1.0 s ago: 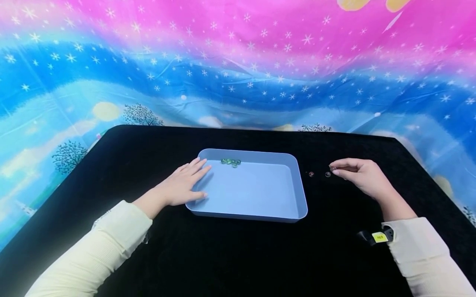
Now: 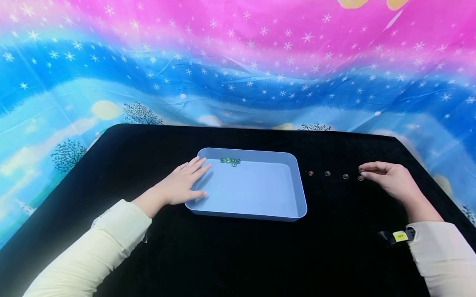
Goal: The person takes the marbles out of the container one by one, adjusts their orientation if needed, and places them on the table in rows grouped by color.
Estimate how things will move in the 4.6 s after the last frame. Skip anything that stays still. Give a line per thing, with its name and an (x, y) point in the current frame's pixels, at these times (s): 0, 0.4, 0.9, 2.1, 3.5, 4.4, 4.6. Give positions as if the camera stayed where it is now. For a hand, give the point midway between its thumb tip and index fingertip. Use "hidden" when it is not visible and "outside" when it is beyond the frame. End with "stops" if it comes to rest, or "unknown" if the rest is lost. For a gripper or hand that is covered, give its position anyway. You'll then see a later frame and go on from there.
red-swirled glass marble: (361, 171) (371, 171) (380, 175) (379, 177) stops
right hand: (365, 171) (375, 173) (383, 175) (382, 177) (386, 170) (339, 158) (326, 156)

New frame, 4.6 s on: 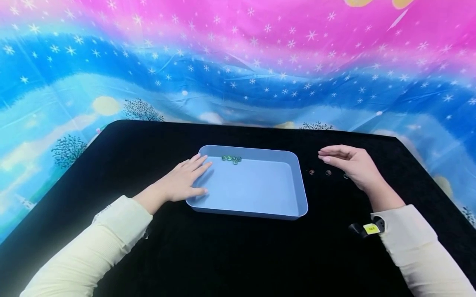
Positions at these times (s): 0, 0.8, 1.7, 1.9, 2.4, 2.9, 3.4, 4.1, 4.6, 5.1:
right hand: (328, 156) (287, 147) (251, 145) (248, 147) (240, 155) (237, 161) (237, 162) (238, 163) (230, 163) (224, 161)

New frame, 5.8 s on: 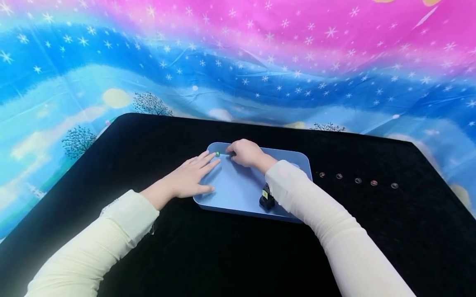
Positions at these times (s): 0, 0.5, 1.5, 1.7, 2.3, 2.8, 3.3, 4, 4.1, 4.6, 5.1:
green glass marble: hidden hidden (252, 159) (253, 158) (266, 152) (278, 156) (304, 164) (330, 180) (330, 184) (329, 193) (329, 193)
right hand: (230, 155) (246, 155) (253, 160) (254, 158) (267, 153) (279, 157) (305, 164) (331, 181) (331, 184) (331, 193) (332, 194)

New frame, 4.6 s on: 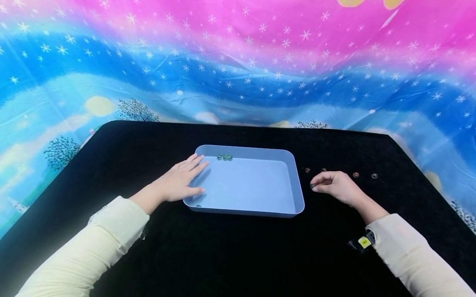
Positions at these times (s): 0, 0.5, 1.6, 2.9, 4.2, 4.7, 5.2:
right hand: (315, 187) (316, 188) (316, 189) (318, 181) (273, 156) (257, 153) (245, 155)

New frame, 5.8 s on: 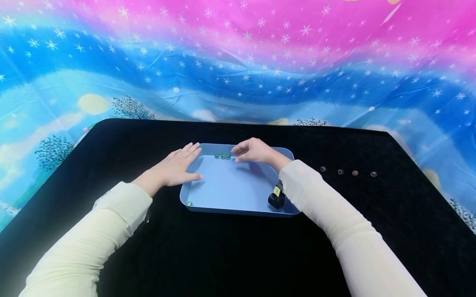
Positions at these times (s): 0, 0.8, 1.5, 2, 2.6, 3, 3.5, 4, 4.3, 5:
green glass marble: hidden hidden (228, 159) (231, 159) (240, 158) (244, 152) (258, 150) (276, 154) (286, 158) (306, 169)
right hand: (235, 157) (229, 158) (230, 161) (232, 161) (240, 158) (244, 153) (258, 151) (277, 153) (287, 158) (309, 168)

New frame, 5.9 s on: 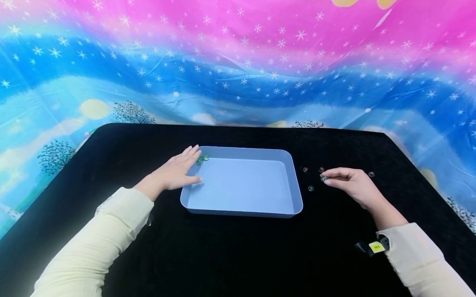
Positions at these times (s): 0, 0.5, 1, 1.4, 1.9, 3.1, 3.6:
green glass marble: (324, 178) (330, 184) (331, 187) stops
right hand: (327, 178) (333, 183) stops

